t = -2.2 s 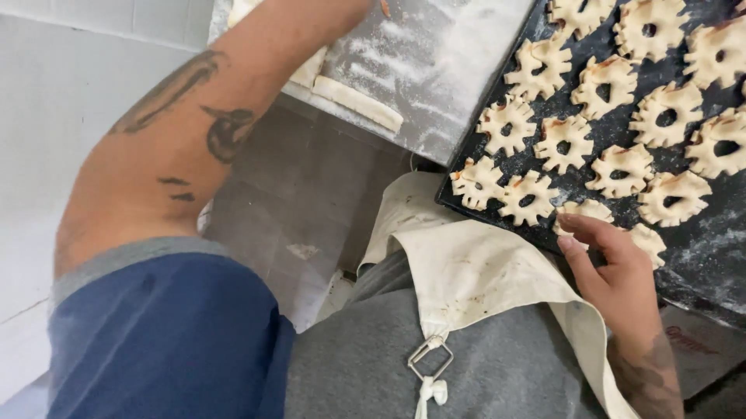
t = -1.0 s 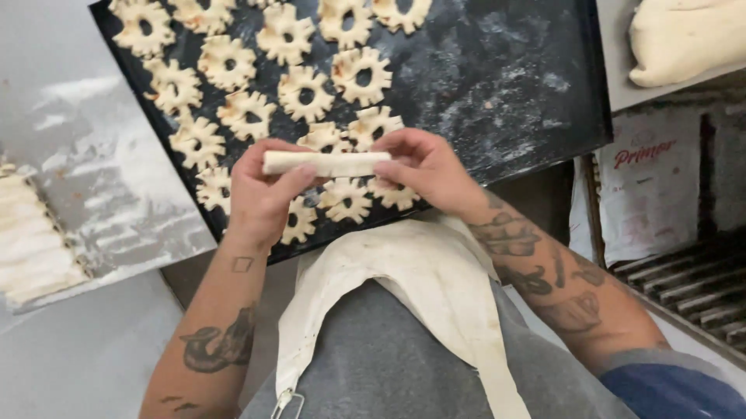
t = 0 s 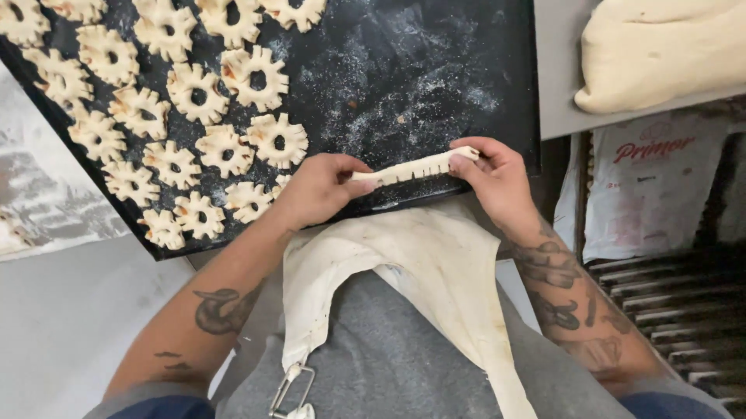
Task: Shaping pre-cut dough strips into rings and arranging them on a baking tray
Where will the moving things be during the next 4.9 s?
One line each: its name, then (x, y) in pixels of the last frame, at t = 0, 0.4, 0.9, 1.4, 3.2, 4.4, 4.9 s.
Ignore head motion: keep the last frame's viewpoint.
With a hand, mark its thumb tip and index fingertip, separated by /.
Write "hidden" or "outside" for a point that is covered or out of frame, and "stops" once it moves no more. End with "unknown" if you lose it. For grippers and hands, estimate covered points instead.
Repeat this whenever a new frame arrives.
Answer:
notched dough strip: (414, 170) (391, 176) (391, 168) (394, 168) (310, 55) stops
notched dough strip: hidden hidden hidden hidden hidden (406, 155) (400, 174)
left hand: (373, 187)/(373, 176) (375, 171)/(366, 145) (383, 157)/(380, 127) (390, 131)/(388, 128) outside (354, 159)/(363, 140) (384, 166)/(377, 141)
right hand: (453, 161)/(455, 143) (414, 165)/(420, 139) (391, 143)/(388, 131) (395, 136)/(387, 129) (302, 209)/(308, 191) (445, 168)/(450, 145) (416, 166)/(414, 145)

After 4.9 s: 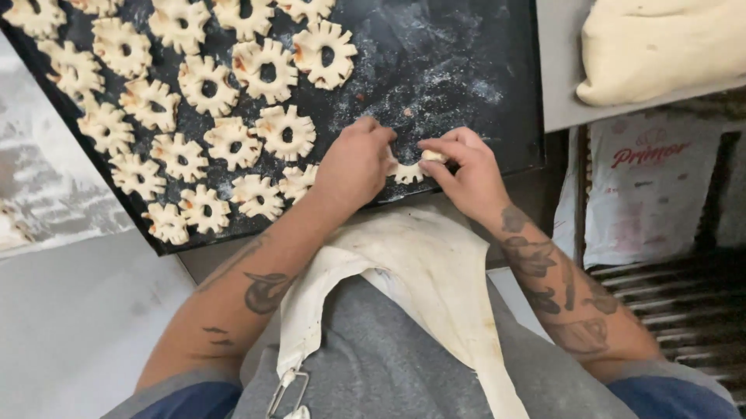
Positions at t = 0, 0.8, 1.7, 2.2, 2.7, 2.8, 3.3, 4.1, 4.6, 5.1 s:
notched dough strip: (408, 170) (412, 164) (360, 108) (350, 105) stops
notched dough strip: hidden hidden hidden hidden outside outside (179, 162) (461, 156) (466, 128) (459, 136)
left hand: (392, 163)/(385, 139) (405, 142)/(397, 132) (333, 86)/(337, 86) (174, 99)/(174, 86) outside outside (154, 171)/(142, 132) (426, 152)/(430, 137) (456, 123)/(455, 86) (455, 114)/(451, 96)
right hand: (424, 162)/(422, 142) (411, 142)/(406, 127) (352, 182)/(353, 121) (375, 176)/(387, 135) (319, 234)/(324, 222) (318, 241)/(321, 229) (254, 199)/(256, 144) (496, 142)/(498, 123) (475, 113)/(476, 95) (464, 109)/(459, 102)

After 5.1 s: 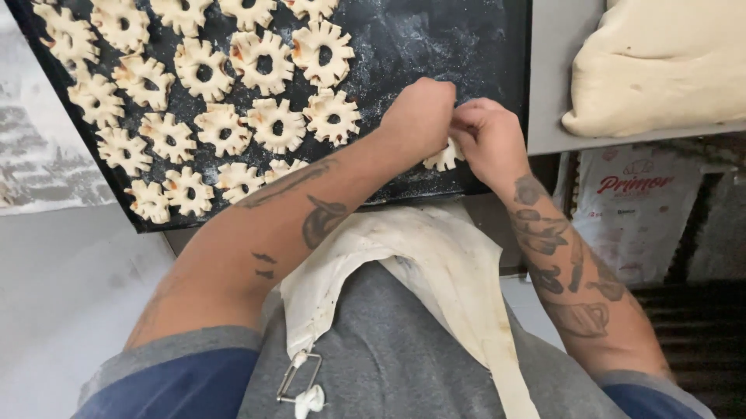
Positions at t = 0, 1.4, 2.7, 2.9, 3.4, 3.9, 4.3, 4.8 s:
notched dough strip: (443, 154) (353, 166) stops
notched dough strip: hidden hidden (216, 185) (360, 172) (464, 129) (470, 117) (457, 120) (477, 117)
left hand: (442, 132)/(440, 114) (209, 140)/(211, 124) (207, 175)/(205, 145) (330, 175)/(337, 152) (452, 117)/(456, 83) (452, 106)/(463, 74) (460, 87)/(455, 81) (468, 112)/(467, 86)
right hand: (450, 129)/(445, 122) (366, 202)/(367, 184) (277, 202)/(279, 166) (406, 182)/(409, 158) (477, 134)/(484, 110) (474, 94)/(470, 81) (467, 89)/(466, 80) (492, 97)/(509, 62)

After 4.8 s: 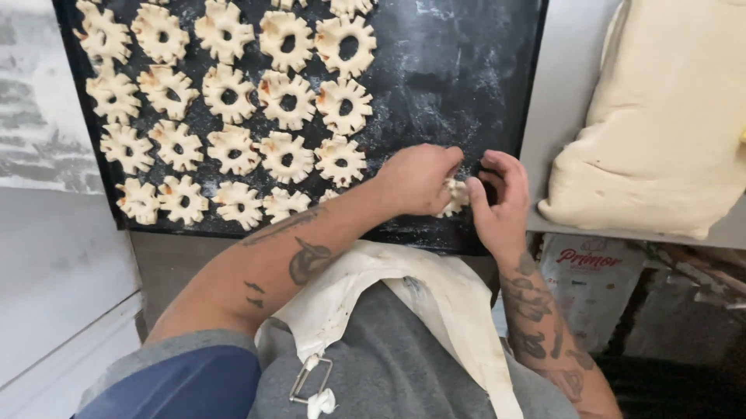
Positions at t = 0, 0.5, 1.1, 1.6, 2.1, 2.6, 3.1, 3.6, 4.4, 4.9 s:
notched dough strip: (455, 196) outside outside outside stops
notched dough strip: hidden hidden hidden hidden outside (180, 153) (437, 198) (448, 178) (452, 182) (404, 46)
right hand: (470, 180)/(488, 154) (426, 14)/outside (399, 60)/(418, 1) (420, 185)/(426, 173) (327, 228)/(336, 212) (243, 197)/(262, 139) (461, 205)/(471, 187) (460, 163)/(465, 155) (462, 162)/(468, 147) (376, 100)/(397, 50)

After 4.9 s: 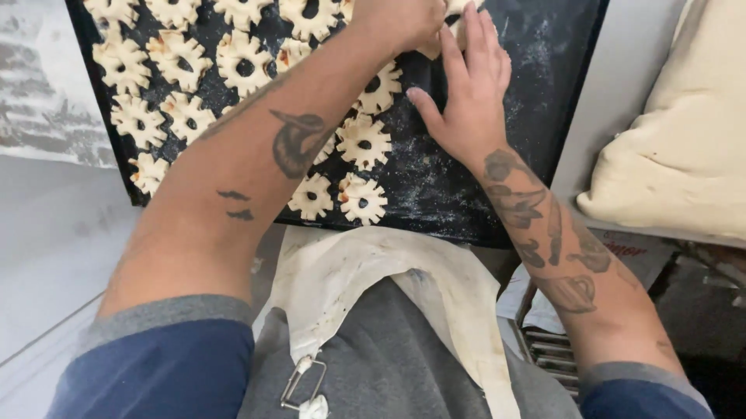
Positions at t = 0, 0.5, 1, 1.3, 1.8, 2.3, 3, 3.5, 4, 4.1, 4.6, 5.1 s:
notched dough strip: (446, 26) (464, 17) (445, 17) stops
notched dough strip: hidden hidden hidden outside outside (395, 188) (477, 171) (476, 173) (459, 105) (441, 86) (462, 69) (442, 77)
left hand: (424, 25)/(425, 27) outside outside outside outside (355, 183)/(364, 154) (468, 170)/(469, 128) (476, 156)/(469, 144) (444, 106)/(438, 100) (423, 79)/(418, 75) (443, 36)/(453, 36) outside/(1, 38)
right hand: (412, 89)/(441, 33) (413, 110)/(433, 49) (431, 189)/(438, 177) (341, 205)/(356, 195) (310, 197)/(312, 182) (426, 205)/(436, 187) (483, 174)/(501, 160) (491, 157)/(492, 150) (470, 109)/(484, 83) (445, 115)/(460, 84) (407, 148)/(426, 94) (443, 187)/(459, 171)

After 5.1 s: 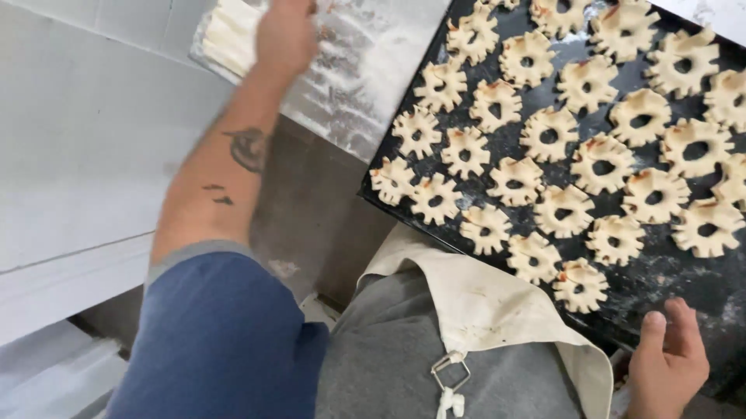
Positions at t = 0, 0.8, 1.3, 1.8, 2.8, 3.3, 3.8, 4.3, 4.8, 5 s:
notched dough strip: hidden outside (677, 292) (669, 321) (675, 323) (666, 263) (671, 270) stops
notched dough strip: hidden hidden hidden hidden hidden hidden hidden (261, 39) (275, 6) outside
left hand: (304, 30)/(314, 21) outside (695, 290)/(701, 252) (666, 300)/(683, 281) (660, 305)/(672, 288) (646, 248)/(644, 239) (663, 238)/(670, 232) (237, 31)/(234, 7) outside outside
right hand: (655, 313)/(672, 305) (554, 280)/(559, 259) (681, 317)/(681, 299) (689, 330)/(711, 318) (690, 318)/(720, 307) (611, 304)/(652, 276) (625, 312)/(659, 280) (586, 324)/(589, 311) (539, 321)/(541, 309) (531, 282)/(533, 267)

